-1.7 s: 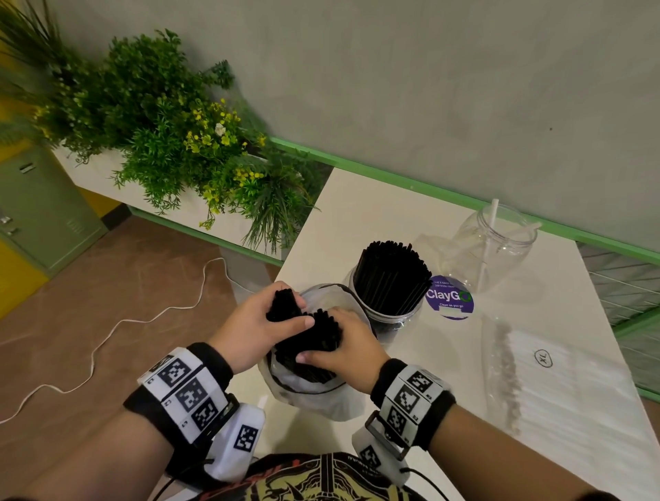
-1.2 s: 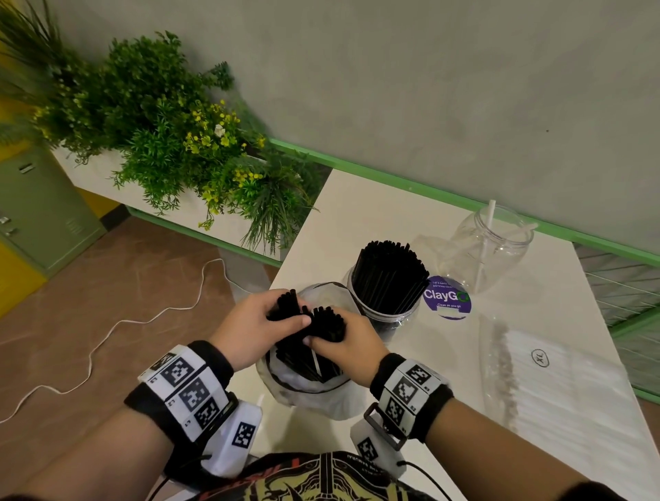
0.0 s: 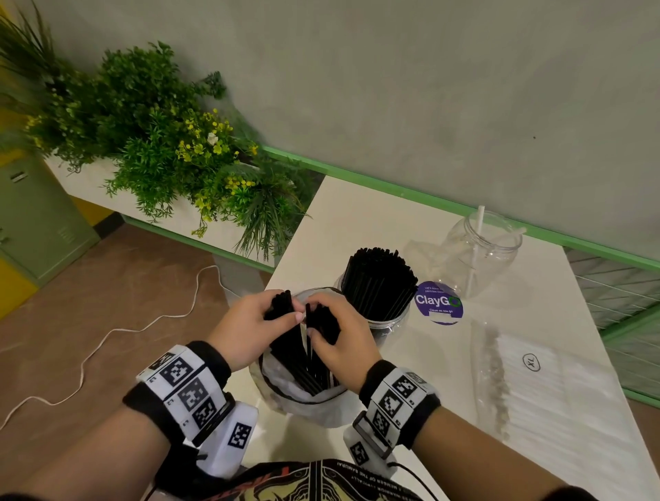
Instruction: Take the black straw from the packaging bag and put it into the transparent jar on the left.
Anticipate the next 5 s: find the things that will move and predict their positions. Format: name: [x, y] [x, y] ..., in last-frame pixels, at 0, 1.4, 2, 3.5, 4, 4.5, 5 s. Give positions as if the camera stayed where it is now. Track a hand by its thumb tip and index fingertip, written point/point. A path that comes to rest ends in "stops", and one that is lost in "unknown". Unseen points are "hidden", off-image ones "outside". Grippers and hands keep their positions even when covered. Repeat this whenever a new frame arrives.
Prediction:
bunch of black straws: [323, 343] [417, 237] [397, 266] [373, 288] hidden hidden hidden
frosted bag with black zipper: [306, 377] [313, 357] [312, 357] [310, 354] stops
left hand: [300, 314]/[304, 310] [294, 303]/[296, 302] [291, 305]/[293, 302] [290, 301]/[292, 298] [291, 301]/[293, 299] [291, 304]/[293, 302] [286, 301]/[289, 301]
right hand: [313, 330]/[304, 302] [450, 175]/[455, 150] [406, 220]/[404, 206] [378, 292]/[374, 256] [341, 274]/[357, 239] [339, 274]/[349, 241] [326, 312]/[325, 297]

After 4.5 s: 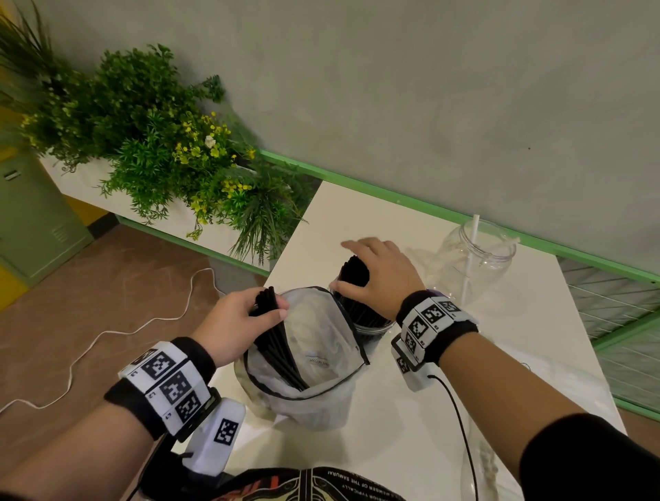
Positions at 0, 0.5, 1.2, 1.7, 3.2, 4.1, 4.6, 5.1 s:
bunch of black straws: [276, 343] [273, 340] [281, 338] [289, 342] [328, 363] [404, 257] [401, 250] [397, 246]
frosted bag with black zipper: [303, 364] [297, 363] [289, 382] [290, 381] [301, 378] [334, 405] [341, 408] [341, 408]
left hand: [284, 311]/[286, 308] [279, 308]/[282, 307] [281, 305]/[284, 305] [288, 302]/[288, 304] [292, 318]/[308, 309] [300, 398]/[297, 330] [303, 320]/[308, 302] [349, 317]/[345, 285]
right hand: [333, 281]/[344, 247] [319, 320]/[319, 304] [280, 361]/[305, 316] [280, 353]/[290, 331] [322, 331]/[323, 317] [439, 194]/[450, 182] [432, 181]/[440, 168] [420, 179]/[425, 165]

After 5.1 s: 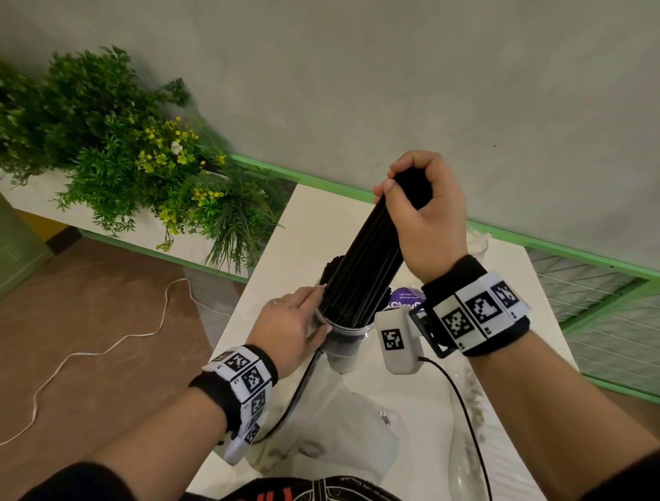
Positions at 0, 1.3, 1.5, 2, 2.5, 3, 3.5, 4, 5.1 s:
bunch of black straws: [372, 253] [371, 275] [365, 285] [367, 288] hidden hidden hidden hidden hidden
left hand: [329, 325]/[324, 292] [351, 313]/[331, 268] [348, 289]/[342, 251] [358, 264]/[365, 237] [355, 279]/[363, 263] [339, 309]/[352, 277] [324, 303]/[331, 261] [366, 324]/[368, 294] [358, 316]/[324, 254]
right hand: [391, 185]/[395, 171] [370, 232]/[371, 226] [359, 252]/[355, 241] [380, 272]/[387, 242] [374, 286]/[392, 246] [366, 285]/[362, 259] [353, 296]/[339, 266] [383, 269]/[374, 251] [369, 313]/[396, 253]

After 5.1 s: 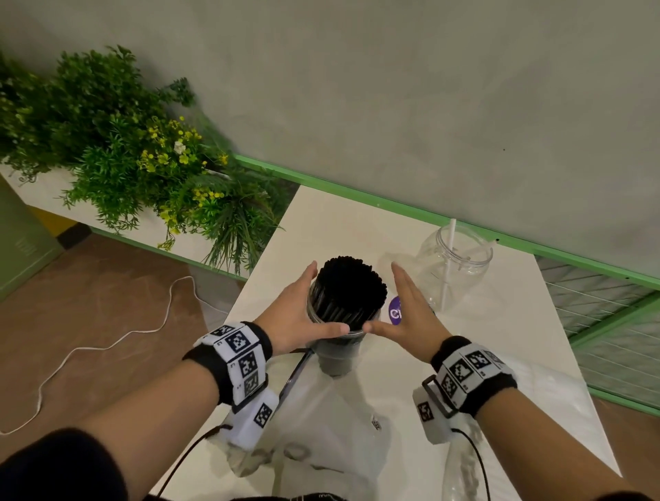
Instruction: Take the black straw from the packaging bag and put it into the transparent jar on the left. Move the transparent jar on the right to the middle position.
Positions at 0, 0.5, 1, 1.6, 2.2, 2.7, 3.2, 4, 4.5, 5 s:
frosted bag with black zipper: [315, 429] [315, 429] [315, 429] [309, 428] [272, 400] [286, 398] [291, 424] stops
transparent jar with two white straws: [454, 264] [454, 264] [454, 264] [454, 264] [454, 264] [454, 264] hidden hidden [431, 346] [431, 346]
left hand: [349, 327]/[318, 260] [361, 309]/[338, 266] [341, 310]/[330, 266] [293, 408]/[273, 398] [291, 467]/[298, 416] [285, 444]/[294, 424] unknown
right hand: [361, 324]/[393, 261] [341, 316]/[362, 265] [325, 319]/[351, 269] [335, 376]/[356, 374] [311, 435]/[305, 398] [416, 329]/[416, 317] unknown

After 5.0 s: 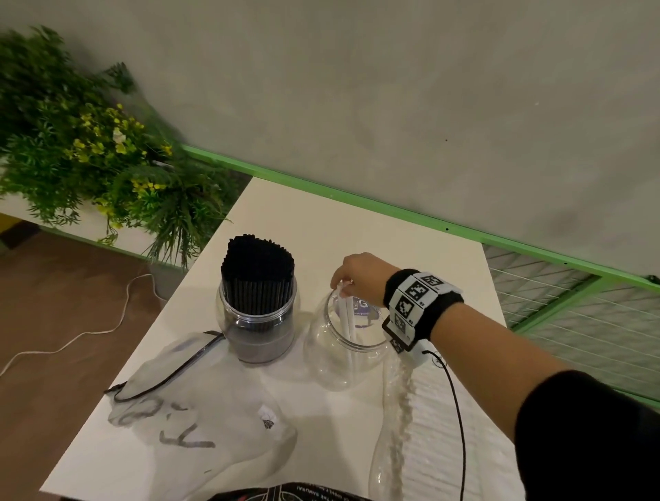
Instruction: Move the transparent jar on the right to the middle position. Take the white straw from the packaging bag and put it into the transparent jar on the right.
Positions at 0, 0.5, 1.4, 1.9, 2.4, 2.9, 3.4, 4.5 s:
clear bag of white straws: [449, 429] [449, 429] hidden hidden hidden [499, 451] [475, 445] [432, 419]

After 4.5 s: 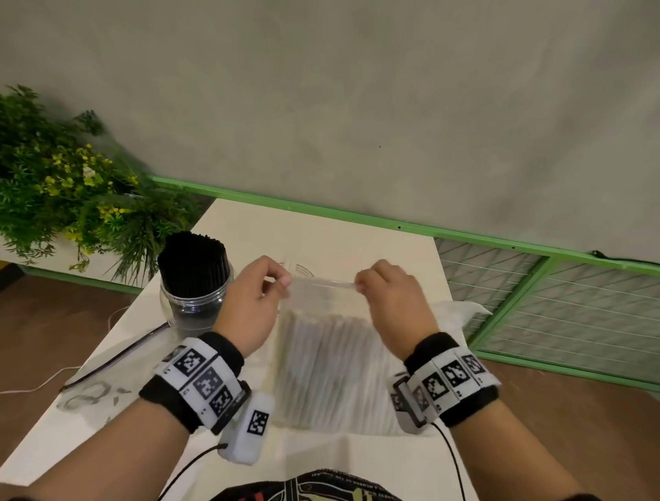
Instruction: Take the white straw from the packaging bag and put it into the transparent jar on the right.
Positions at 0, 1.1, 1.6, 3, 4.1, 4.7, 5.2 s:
clear bag of white straws: [335, 362] [371, 356] [394, 283] [365, 336] [379, 349] stops
left hand: [285, 276]/[286, 283] [357, 332]/[373, 299] [347, 295]/[336, 265] [323, 341]/[326, 331] [331, 337]/[336, 332] [316, 321]/[328, 318] [306, 312]/[321, 313]
right hand: [366, 292]/[359, 288] [494, 301]/[477, 290] [484, 312]/[454, 308] [454, 318]/[451, 306] [453, 321]/[457, 315] [468, 318]/[459, 311] [477, 312]/[460, 307]

